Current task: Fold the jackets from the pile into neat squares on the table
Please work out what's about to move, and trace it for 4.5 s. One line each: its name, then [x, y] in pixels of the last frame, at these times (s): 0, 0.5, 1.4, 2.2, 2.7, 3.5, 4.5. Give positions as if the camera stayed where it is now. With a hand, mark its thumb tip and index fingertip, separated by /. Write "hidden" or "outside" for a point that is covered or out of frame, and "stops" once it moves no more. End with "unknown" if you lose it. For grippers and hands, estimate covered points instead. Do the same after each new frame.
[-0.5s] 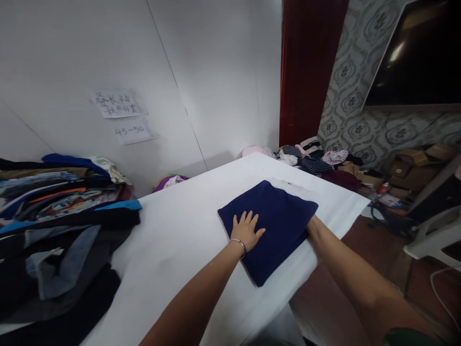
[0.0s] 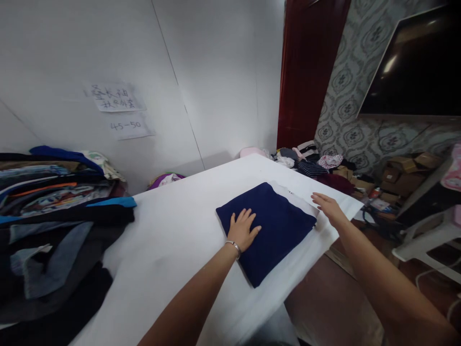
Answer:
navy jacket with white collar and stripes: [268, 229] [269, 228] [202, 258] [206, 256] [204, 257] [208, 257] [215, 255]
left hand: [259, 226]/[256, 214] [236, 217]/[234, 218] [170, 276]/[154, 267] [155, 345]/[173, 294] [152, 246]/[153, 240] [165, 232]/[167, 231] [168, 227]/[165, 231]
right hand: [313, 195]/[311, 194] [297, 205]/[296, 207] [245, 246]/[241, 226] [261, 263]/[242, 256] [220, 242]/[219, 227] [223, 239]/[225, 225] [221, 204]/[227, 202]

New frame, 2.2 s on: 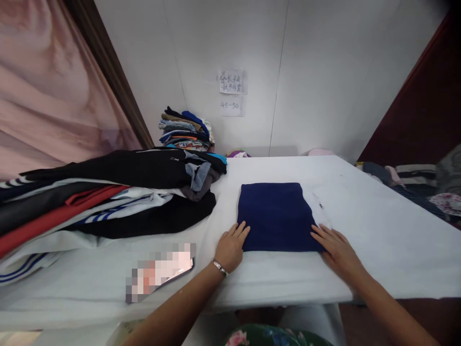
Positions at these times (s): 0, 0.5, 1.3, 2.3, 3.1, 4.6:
left hand: [238, 249]/[251, 228] [244, 190]/[242, 187] [244, 187]/[244, 188] [247, 185]/[244, 187] [249, 184]/[245, 186] [251, 214]/[238, 206]
right hand: [327, 251]/[308, 235] [292, 213]/[292, 202] [293, 213]/[294, 204] [293, 186]/[297, 187] [290, 198]/[291, 191] [292, 211]/[293, 204]

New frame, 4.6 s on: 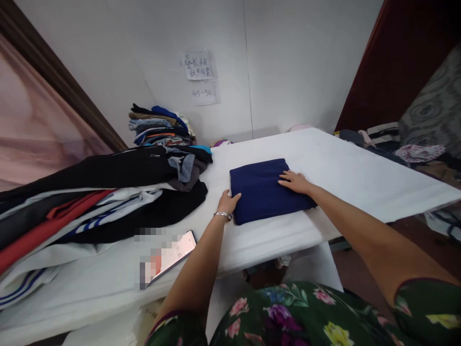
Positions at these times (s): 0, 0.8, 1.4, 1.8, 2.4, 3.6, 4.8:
left hand: [241, 193]/[229, 189] [236, 178]/[226, 179] [238, 175]/[230, 176] [238, 169]/[232, 171] [249, 171]/[239, 168] [242, 179]/[232, 177] [244, 185]/[247, 185]
right hand: [278, 182]/[278, 177] [287, 202]/[287, 189] [287, 181]/[289, 172] [284, 183]/[287, 174] [278, 177]/[282, 168] [315, 190]/[315, 186] [297, 203]/[286, 209]

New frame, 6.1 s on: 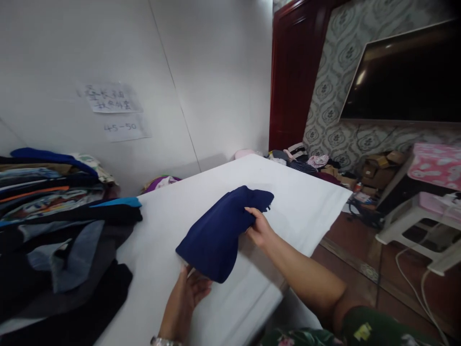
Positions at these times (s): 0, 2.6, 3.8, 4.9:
navy jacket with white collar and stripes: [225, 229] [301, 186] [259, 201] [259, 201]
black jacket with grey collar and white stripes: [36, 261] [36, 261] [36, 261] outside
left hand: [185, 262]/[197, 259] [201, 268]/[201, 264] [150, 282]/[155, 272] outside
right hand: [244, 209]/[244, 209] [296, 181]/[299, 171] unknown

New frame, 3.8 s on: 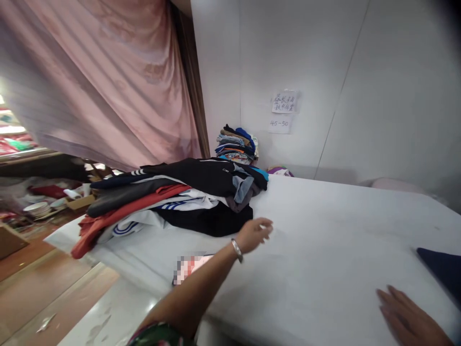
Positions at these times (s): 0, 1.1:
black jacket with grey collar and white stripes: [202, 177] [199, 165]
left hand: [271, 228]/[272, 225] [230, 156]/[230, 161]

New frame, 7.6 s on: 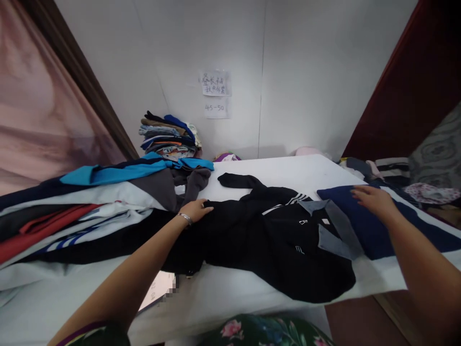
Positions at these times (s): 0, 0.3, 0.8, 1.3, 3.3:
black jacket with grey collar and white stripes: [270, 237] [269, 239] [258, 232] [252, 227] [233, 245]
left hand: [211, 208]/[207, 202] [208, 215]/[205, 219] [190, 205]/[188, 208] [210, 191]/[207, 177] [106, 321]/[119, 304]
right hand: [351, 194]/[346, 189] [274, 192]/[273, 183] [264, 174]/[264, 174] [260, 183]/[261, 174] [344, 273]/[352, 286]

